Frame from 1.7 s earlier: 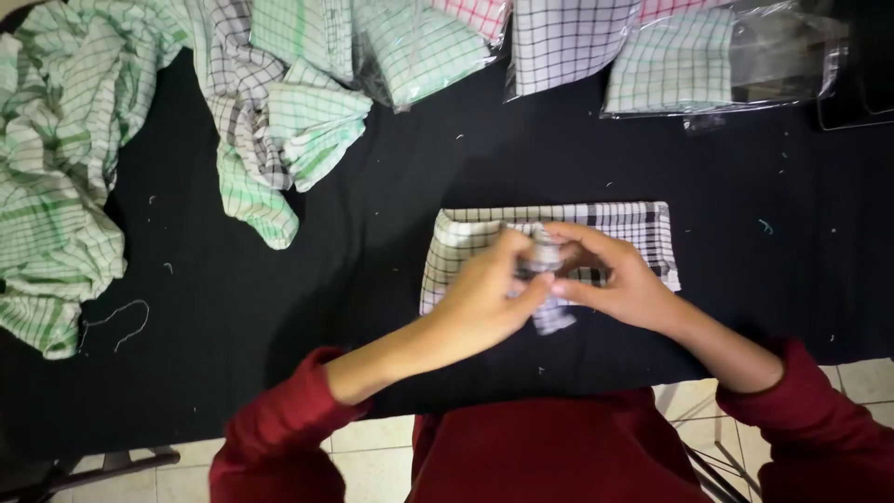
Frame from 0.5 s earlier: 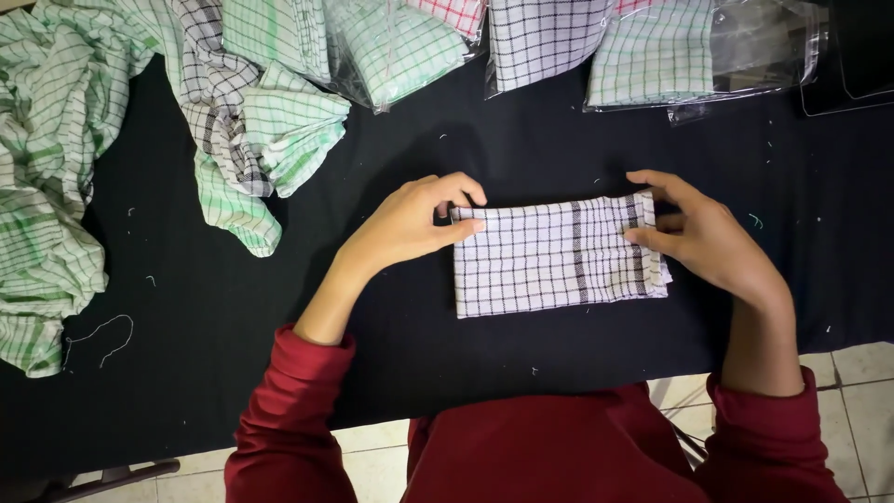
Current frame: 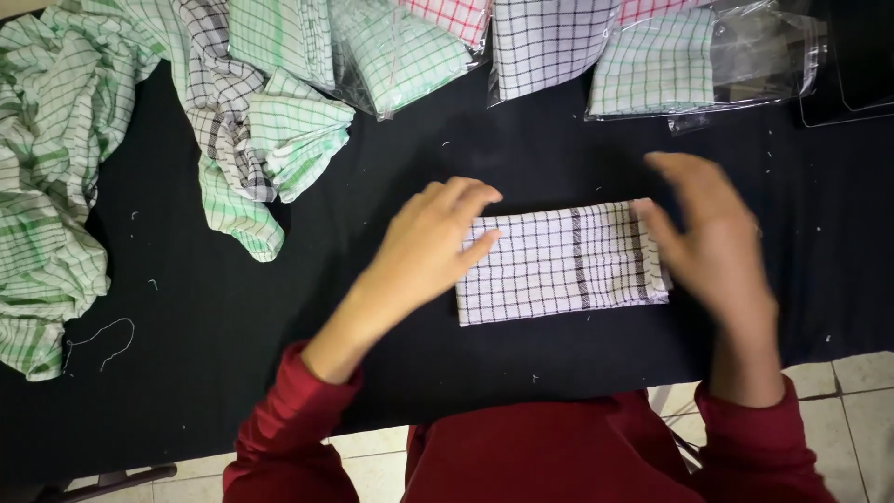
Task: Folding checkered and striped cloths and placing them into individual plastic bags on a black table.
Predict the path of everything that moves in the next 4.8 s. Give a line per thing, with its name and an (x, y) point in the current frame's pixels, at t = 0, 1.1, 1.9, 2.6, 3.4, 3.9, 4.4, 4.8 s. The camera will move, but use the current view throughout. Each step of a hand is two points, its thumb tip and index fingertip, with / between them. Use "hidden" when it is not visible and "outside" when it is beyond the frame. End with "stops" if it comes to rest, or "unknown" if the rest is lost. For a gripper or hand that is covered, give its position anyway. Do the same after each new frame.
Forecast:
white cloth with black checks: (562, 263) (562, 263) (448, 272) (502, 259) stops
left hand: (496, 233)/(496, 198) (442, 223)/(414, 217) (371, 261)/(358, 242) (543, 251)/(540, 204) (496, 281)/(490, 223) (522, 308)/(515, 230) stops
right hand: (639, 201)/(652, 160) (586, 267)/(601, 206) (619, 246)/(621, 202) (605, 257)/(601, 222) (504, 284)/(510, 226) (607, 209)/(596, 169) (733, 120)/(737, 80) (724, 126)/(722, 110)

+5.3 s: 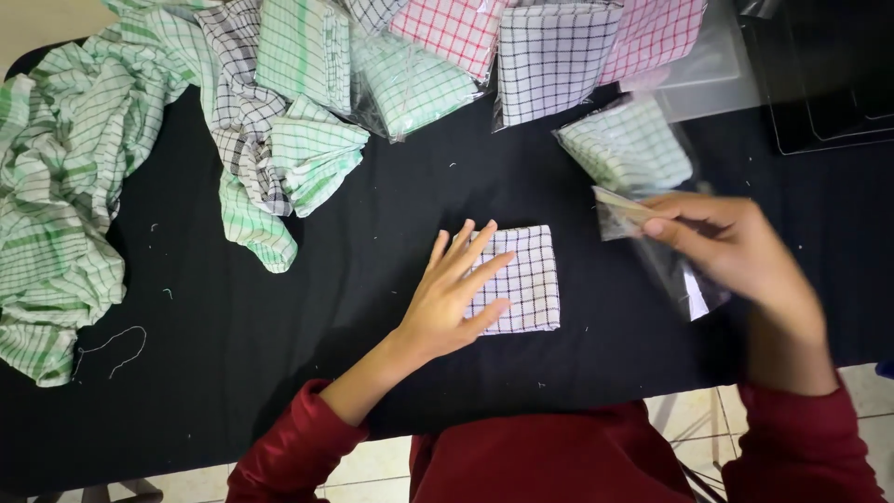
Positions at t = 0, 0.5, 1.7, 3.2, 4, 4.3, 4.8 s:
white cloth with black checks: (508, 279) (508, 279) (513, 284) (596, 202) (574, 249) (551, 251) (553, 256)
clear plastic bag: (659, 245) (480, 304) (481, 265) (466, 270) (459, 303) (449, 290) (444, 289)
bagged green checkered cloth: (631, 156) (686, 123) stops
left hand: (508, 300)/(510, 257) (461, 256)/(487, 239) (441, 262)/(471, 227) (482, 241)/(502, 203) (492, 265)/(514, 212) (500, 249)/(503, 216) (516, 251)/(508, 216)
right hand: (650, 231)/(634, 216) (512, 280)/(500, 248) (533, 267)/(534, 234) (619, 187)/(613, 153) (591, 236)/(569, 215) (569, 248)/(556, 221) (542, 223)/(559, 223)

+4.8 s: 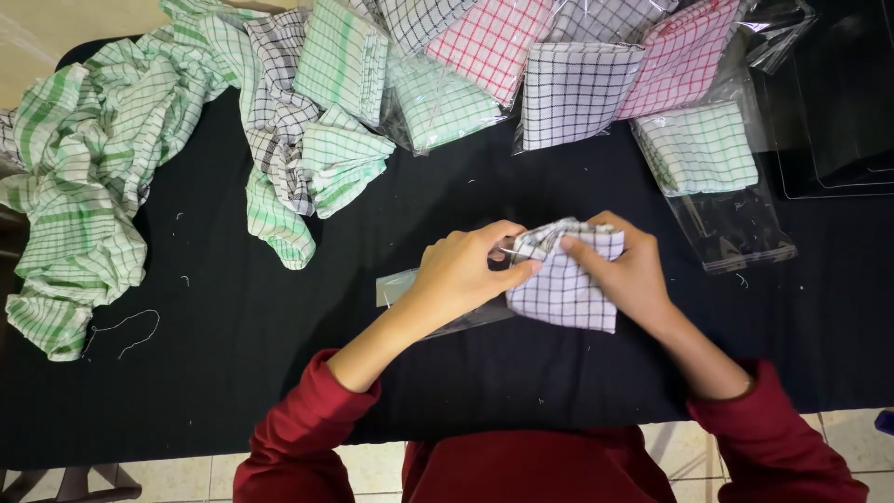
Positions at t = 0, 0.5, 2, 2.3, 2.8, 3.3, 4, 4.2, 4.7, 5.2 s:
white cloth with black checks: (566, 275) (558, 277) (544, 218) (544, 222) (542, 252) (552, 261) (542, 209) (548, 208) (553, 205) (538, 214)
clear plastic bag: (461, 296) (455, 292) (456, 169) (459, 158) (496, 174) (501, 193) (473, 153) (474, 166) (483, 161) (510, 195)
left hand: (534, 265)/(527, 232) (530, 260)/(537, 237) (526, 221)/(508, 189) (526, 227)/(513, 198) (532, 239)/(529, 216) (550, 266)/(546, 233) (521, 228)/(514, 190) (532, 238)/(527, 209) (532, 231)/(515, 210) (564, 262)/(544, 237)
right hand: (558, 243)/(574, 244) (564, 281)/(559, 241) (556, 226)/(563, 214) (554, 231)/(562, 218) (566, 234)/(584, 186) (575, 216)/(587, 193) (568, 226)/(565, 225) (570, 219)/(570, 215) (572, 216)/(581, 212) (564, 234)/(573, 231)

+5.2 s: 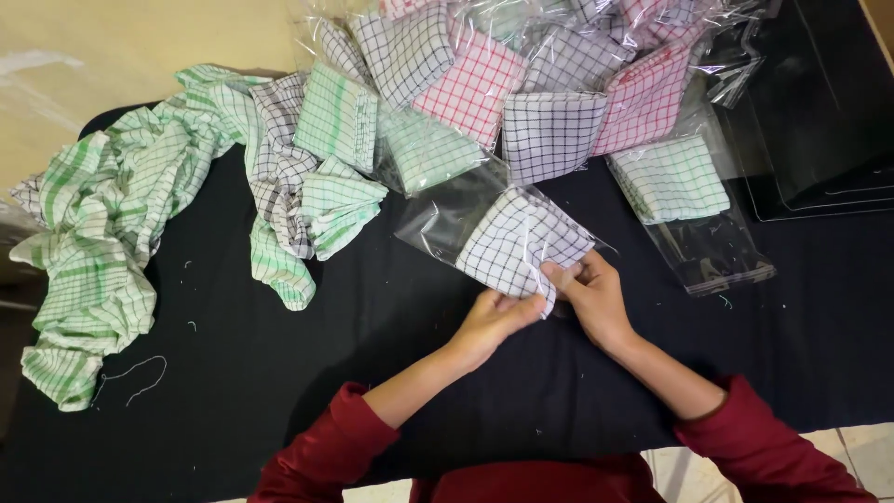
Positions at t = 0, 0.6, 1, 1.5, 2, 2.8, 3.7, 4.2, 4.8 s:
white cloth with black checks: (524, 247) (517, 285) (486, 293) (471, 266) (480, 267) (528, 290) (483, 305) (507, 306) (505, 307)
clear plastic bag: (496, 231) (515, 271) (490, 284) (498, 237) (502, 239) (545, 266) (488, 255) (512, 264) (498, 276)
left hand: (548, 293)/(531, 269) (543, 322)/(549, 294) (491, 282)/(494, 248) (448, 257)/(426, 233) (443, 257)/(424, 242) (508, 298)/(512, 252) (442, 235)/(444, 205) (476, 278)/(470, 242) (466, 269)/(417, 201)
right hand: (550, 265)/(559, 262) (551, 287)/(540, 267) (588, 314)/(580, 286) (589, 254)/(581, 236) (575, 260)/(569, 246) (587, 284)/(582, 249) (547, 229)/(537, 225) (552, 247)/(545, 225) (549, 250)/(572, 190)

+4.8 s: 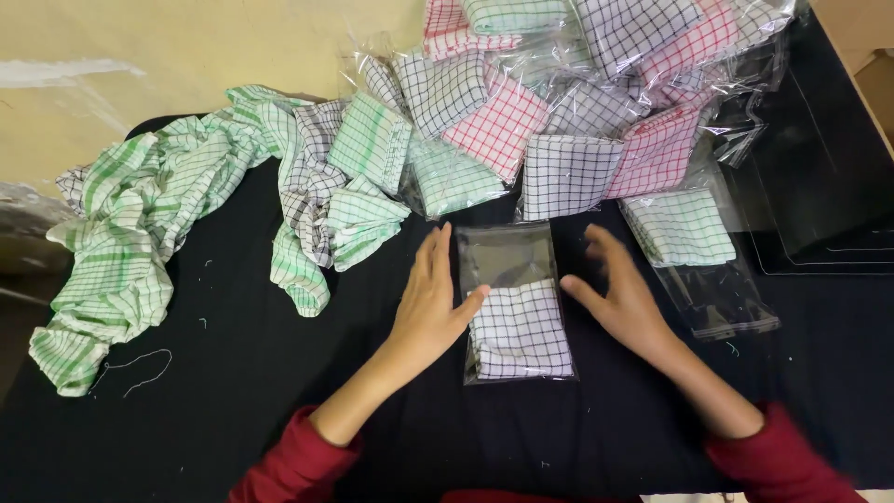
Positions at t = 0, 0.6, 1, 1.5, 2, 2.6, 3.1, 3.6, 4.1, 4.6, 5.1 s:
white cloth with black checks: (518, 330) (518, 330) (522, 335) (592, 129) (604, 81) stops
clear plastic bag: (514, 303) (514, 303) (514, 304) (613, 86) (607, 72) stops
green striped cloth: (205, 176) (205, 176) (205, 176) (205, 176) (205, 176) (205, 176) (197, 185) (208, 174) (417, 233) (473, 260) (514, 254)
left hand: (485, 291)/(445, 223) (533, 354)/(511, 286) (533, 354)/(520, 284) (533, 359)/(520, 290) (520, 341)/(509, 285) (411, 242)/(419, 223) (207, 236)/(197, 227) (196, 175)/(194, 172) (535, 307)/(516, 232) (518, 305)/(527, 264) (431, 293)/(423, 267)
right hand: (564, 284)/(588, 229) (517, 333)/(512, 287) (538, 302)/(544, 297) (677, 91)/(681, 118) (553, 231)/(555, 193) (517, 304)/(508, 279) (517, 305)/(510, 281) (517, 306)/(511, 283) (523, 363)/(511, 311) (632, 256)/(615, 238) (738, 190)/(742, 182)

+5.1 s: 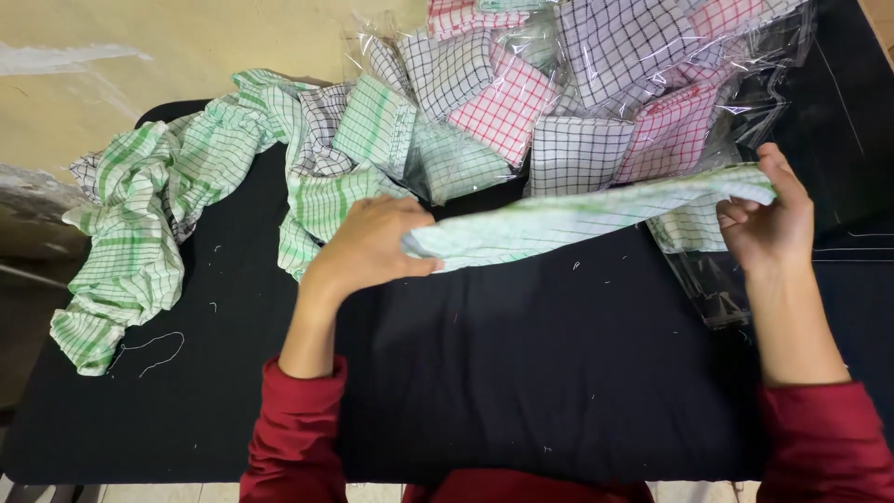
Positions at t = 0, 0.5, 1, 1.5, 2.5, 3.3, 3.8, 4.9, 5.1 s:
green striped cloth: (524, 228) (514, 215) (516, 226) (494, 293) (502, 313) (497, 299) (554, 338) (557, 338) (567, 337)
left hand: (439, 267)/(431, 242) (348, 228)/(378, 202) (405, 247)/(406, 239) (415, 258)/(419, 241) (535, 455)/(545, 446) (402, 316)/(399, 319) (419, 284)/(424, 260) (483, 327)/(485, 311) (489, 329)/(460, 341)
right hand: (759, 160)/(764, 153) (766, 157)/(762, 148) (762, 158)/(759, 149) (758, 159)/(753, 151) (691, 203)/(691, 189) (644, 269)/(635, 269) (757, 342)/(739, 317) (609, 276)/(603, 255) (642, 250)/(629, 233)

